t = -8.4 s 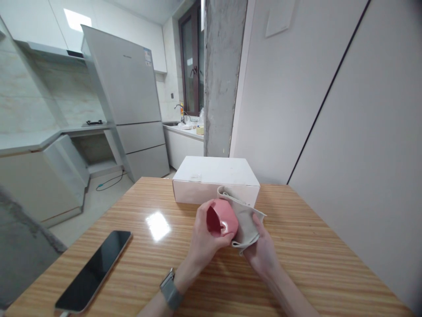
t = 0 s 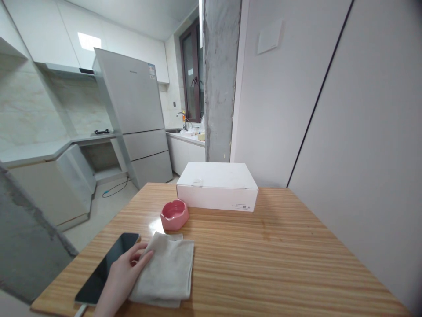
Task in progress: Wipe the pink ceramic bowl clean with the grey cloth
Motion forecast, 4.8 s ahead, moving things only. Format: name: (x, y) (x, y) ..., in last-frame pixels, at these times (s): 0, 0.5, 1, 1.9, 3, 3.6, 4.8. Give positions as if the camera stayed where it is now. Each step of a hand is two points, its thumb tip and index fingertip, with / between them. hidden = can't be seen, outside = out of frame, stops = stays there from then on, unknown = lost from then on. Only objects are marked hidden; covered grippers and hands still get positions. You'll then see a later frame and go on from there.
pink ceramic bowl: (174, 215) (174, 215) (174, 215) (174, 215) (174, 215) (174, 215) (199, 212)
left hand: (153, 252)/(149, 249) (205, 261)/(208, 267) (230, 273)/(231, 288) (231, 280)/(235, 294) (230, 281)/(236, 292) (230, 280)/(235, 290) (204, 218)/(195, 201)

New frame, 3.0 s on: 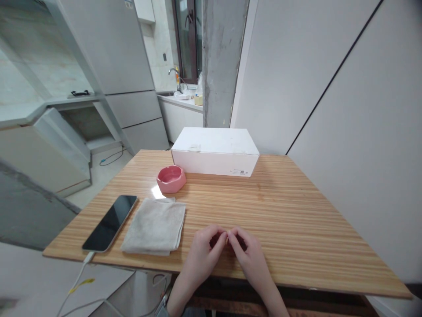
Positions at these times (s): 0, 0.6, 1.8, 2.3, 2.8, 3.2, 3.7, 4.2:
pink ceramic bowl: (171, 179) (171, 179) (198, 175) (216, 180) stops
grey cloth: (156, 226) (156, 226) (156, 226) (156, 226) (156, 226) (147, 246) (224, 247) (255, 236)
left hand: (227, 233)/(232, 241) (227, 232)/(231, 240) (202, 182)/(193, 165) (223, 186)/(214, 170) unknown
right hand: (228, 232)/(229, 246) (228, 233)/(228, 246) (229, 232)/(231, 247) (229, 233)/(231, 248) (229, 232)/(231, 247) (230, 231)/(231, 247) (244, 226)/(222, 229) (262, 225)/(258, 221)

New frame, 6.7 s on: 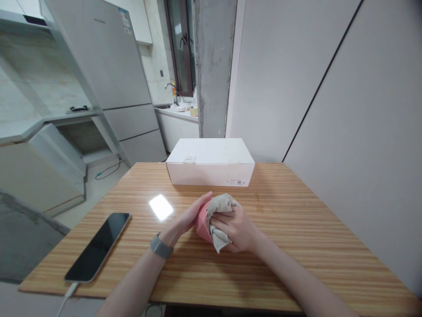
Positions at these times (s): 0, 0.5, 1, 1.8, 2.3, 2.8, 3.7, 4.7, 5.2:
pink ceramic bowl: (205, 221) (211, 215) (212, 208) (215, 201) (203, 220) (215, 199) (214, 200) (204, 216) (214, 204)
grey cloth: (220, 218) (226, 207) (228, 205) (231, 198) (219, 217) (231, 198) (230, 198) (221, 214) (230, 202)
left hand: (212, 192)/(223, 204) (213, 192)/(223, 196) (208, 188)/(225, 197) (214, 196)/(225, 195) (210, 191)/(220, 207) (213, 193)/(226, 192) (212, 193)/(221, 193) (209, 194)/(219, 197) (211, 197)/(222, 197)
right hand: (216, 237)/(206, 225) (219, 225)/(211, 216) (220, 226)/(212, 214) (222, 215)/(216, 208) (208, 235)/(204, 222) (221, 214)/(215, 204) (221, 212)/(216, 207) (214, 230)/(207, 221) (220, 219)/(214, 208)

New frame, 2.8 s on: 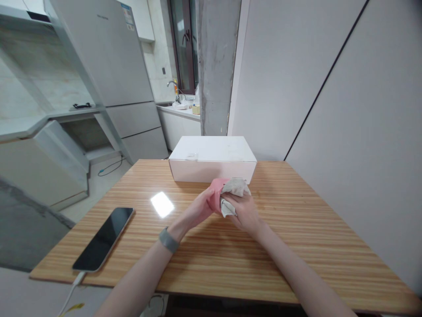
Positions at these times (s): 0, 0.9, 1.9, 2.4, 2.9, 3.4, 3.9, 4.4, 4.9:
pink ceramic bowl: (218, 195) (216, 196) (207, 211) (216, 200) (203, 216) (216, 197) (203, 214) (215, 198) (204, 215)
grey cloth: (233, 195) (232, 194) (223, 209) (232, 198) (217, 213) (232, 198) (220, 214) (231, 199) (222, 215)
left hand: (216, 189)/(228, 188) (214, 189)/(223, 190) (211, 190)/(221, 194) (213, 193)/(224, 193) (211, 188)/(220, 198) (213, 189)/(227, 190) (207, 185)/(218, 200) (212, 189)/(221, 193) (211, 188)/(223, 198)
right hand: (223, 210)/(217, 200) (223, 208)/(218, 203) (217, 225)/(209, 217) (222, 214)/(216, 203) (211, 231)/(205, 220) (222, 214)/(218, 207) (213, 230)/(206, 220) (221, 215)/(214, 204) (214, 230)/(205, 219)

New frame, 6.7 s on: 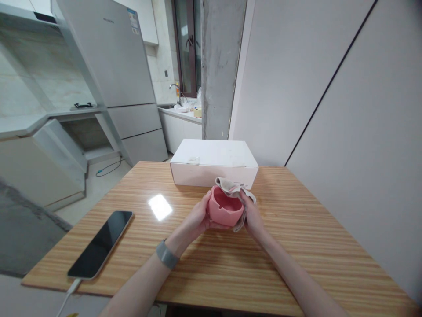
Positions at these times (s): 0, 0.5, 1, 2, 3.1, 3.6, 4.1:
left hand: (213, 192)/(225, 195) (210, 192)/(226, 204) (215, 195)/(226, 199) (215, 198)/(219, 198) (220, 201)/(219, 199) (216, 197)/(223, 199) (215, 195)/(225, 199)

